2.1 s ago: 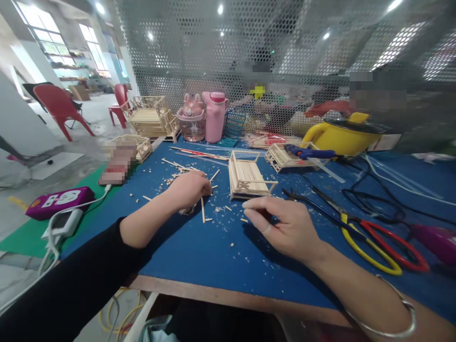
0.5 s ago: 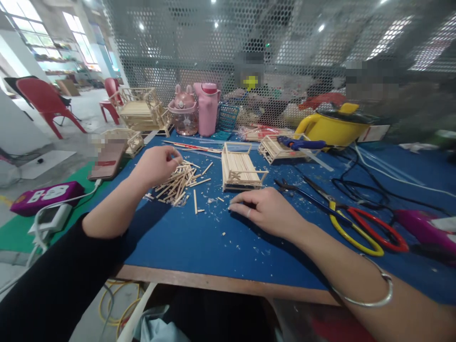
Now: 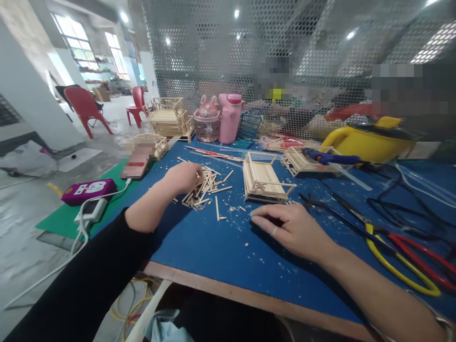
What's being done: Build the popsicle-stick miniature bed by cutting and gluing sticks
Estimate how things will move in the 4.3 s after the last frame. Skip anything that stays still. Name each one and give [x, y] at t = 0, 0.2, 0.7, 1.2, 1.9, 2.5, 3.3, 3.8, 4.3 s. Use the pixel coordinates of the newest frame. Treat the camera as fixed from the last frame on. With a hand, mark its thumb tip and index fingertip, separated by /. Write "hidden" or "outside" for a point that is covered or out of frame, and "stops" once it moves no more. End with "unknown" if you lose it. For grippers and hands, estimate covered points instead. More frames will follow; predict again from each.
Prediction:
left hand: [197, 180]/[202, 179] [206, 186]/[212, 188] [192, 177]/[199, 176] [182, 166]/[187, 166] [200, 182]/[198, 178] [191, 173]/[193, 173] [195, 170]/[199, 170] [206, 178]/[206, 177] [207, 169]/[207, 167]
right hand: [255, 217]/[250, 221] [254, 220]/[248, 223] [266, 217]/[259, 216] [268, 209]/[260, 209] [317, 178]/[309, 176] [317, 179]/[308, 177] [324, 175]/[319, 174] [346, 210]/[362, 220] [364, 215]/[353, 211]

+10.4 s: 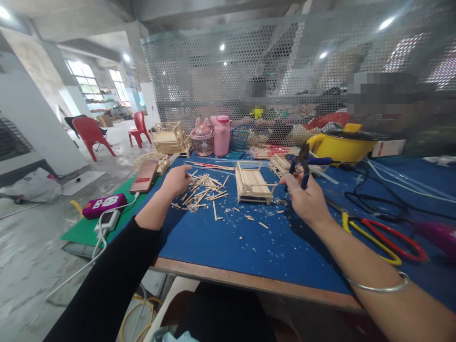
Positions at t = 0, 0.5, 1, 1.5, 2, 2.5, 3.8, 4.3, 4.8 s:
blue-handled cutting pliers: [301, 167] [292, 212] [277, 219] [278, 220] [271, 227] [288, 215] [275, 217] [271, 223] [269, 219]
thin wooden stick: [192, 176] [251, 210] [254, 212] [255, 213] [250, 215] [253, 214] [249, 207] [246, 210] [252, 216]
left hand: [189, 179]/[191, 171] [258, 215]/[255, 219] [262, 220]/[256, 225] [261, 219]/[257, 225] [261, 216]/[247, 237] [257, 210]/[249, 232] [255, 212]/[253, 227] [255, 209]/[246, 229] [254, 206]/[239, 228]
right hand: [285, 174]/[281, 172] [291, 220]/[282, 201] [292, 236]/[275, 210] [292, 236]/[281, 225] [288, 243]/[274, 232] [307, 232]/[297, 224] [291, 237]/[270, 206] [286, 238]/[269, 223] [287, 224]/[278, 212]

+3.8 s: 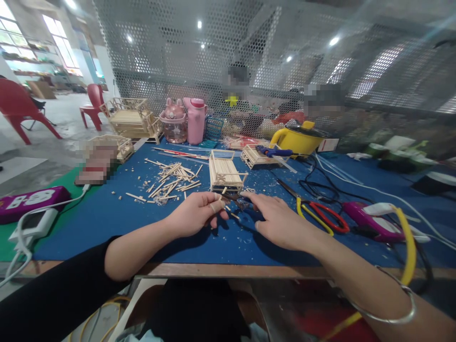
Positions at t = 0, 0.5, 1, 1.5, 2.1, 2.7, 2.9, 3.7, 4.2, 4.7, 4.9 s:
blue-handled cutting pliers: [246, 204] [242, 210] [240, 207] [240, 203] [264, 191] [238, 200] [237, 202] [238, 203] [246, 213] [240, 213] [239, 214]
thin wooden stick: [222, 196] [220, 199] [225, 205] [205, 200] hidden hidden hidden [225, 217] [223, 207] stops
left hand: [228, 201]/[226, 216] [228, 198]/[219, 218] [227, 195]/[212, 218] [204, 177]/[197, 199] [208, 200]/[205, 216] [229, 228]/[223, 236] [228, 227]/[222, 235] [225, 224]/[224, 233] [218, 204]/[222, 212] [219, 205]/[220, 221] [221, 206]/[220, 223]
right hand: [259, 222]/[242, 194] [254, 223]/[241, 210] [256, 210]/[249, 200] [260, 215]/[247, 195] [265, 209]/[263, 187] [228, 214]/[232, 207] [224, 214]/[227, 209] [228, 214]/[226, 204] [256, 226]/[241, 204] [250, 228]/[235, 214] [250, 229]/[236, 218]

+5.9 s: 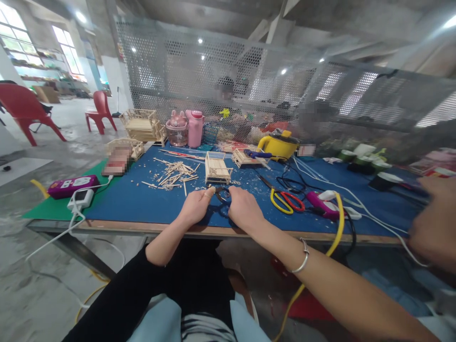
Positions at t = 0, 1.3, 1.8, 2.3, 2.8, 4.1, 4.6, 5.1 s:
blue-handled cutting pliers: [224, 195] [225, 196] [227, 195] [227, 197] [227, 199] stops
left hand: [213, 186]/[205, 203] [211, 193]/[214, 202] [215, 191]/[213, 202] [213, 190]/[213, 202] [213, 194]/[215, 199] [218, 194]/[219, 204] [218, 194]/[220, 205] [219, 188]/[216, 205]
right hand: [235, 201]/[229, 196] [238, 206]/[224, 187] [236, 204]/[224, 197] [236, 207]/[224, 199] [237, 209]/[224, 203] [243, 210]/[226, 204] [246, 214]/[229, 209] [237, 208]/[225, 202]

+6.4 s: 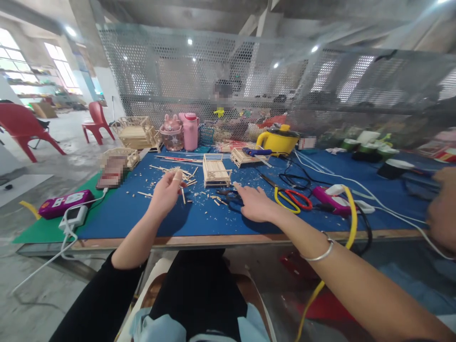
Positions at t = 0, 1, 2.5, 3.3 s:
small cut stick piece: hidden hidden [219, 201] [225, 178]
left hand: [182, 168]/[183, 172] [200, 180]/[203, 162] [202, 183]/[201, 161] [209, 172]/[213, 154]
right hand: [246, 206]/[236, 184] [237, 180]/[230, 168] [223, 197]/[221, 201] [226, 178]/[226, 181]

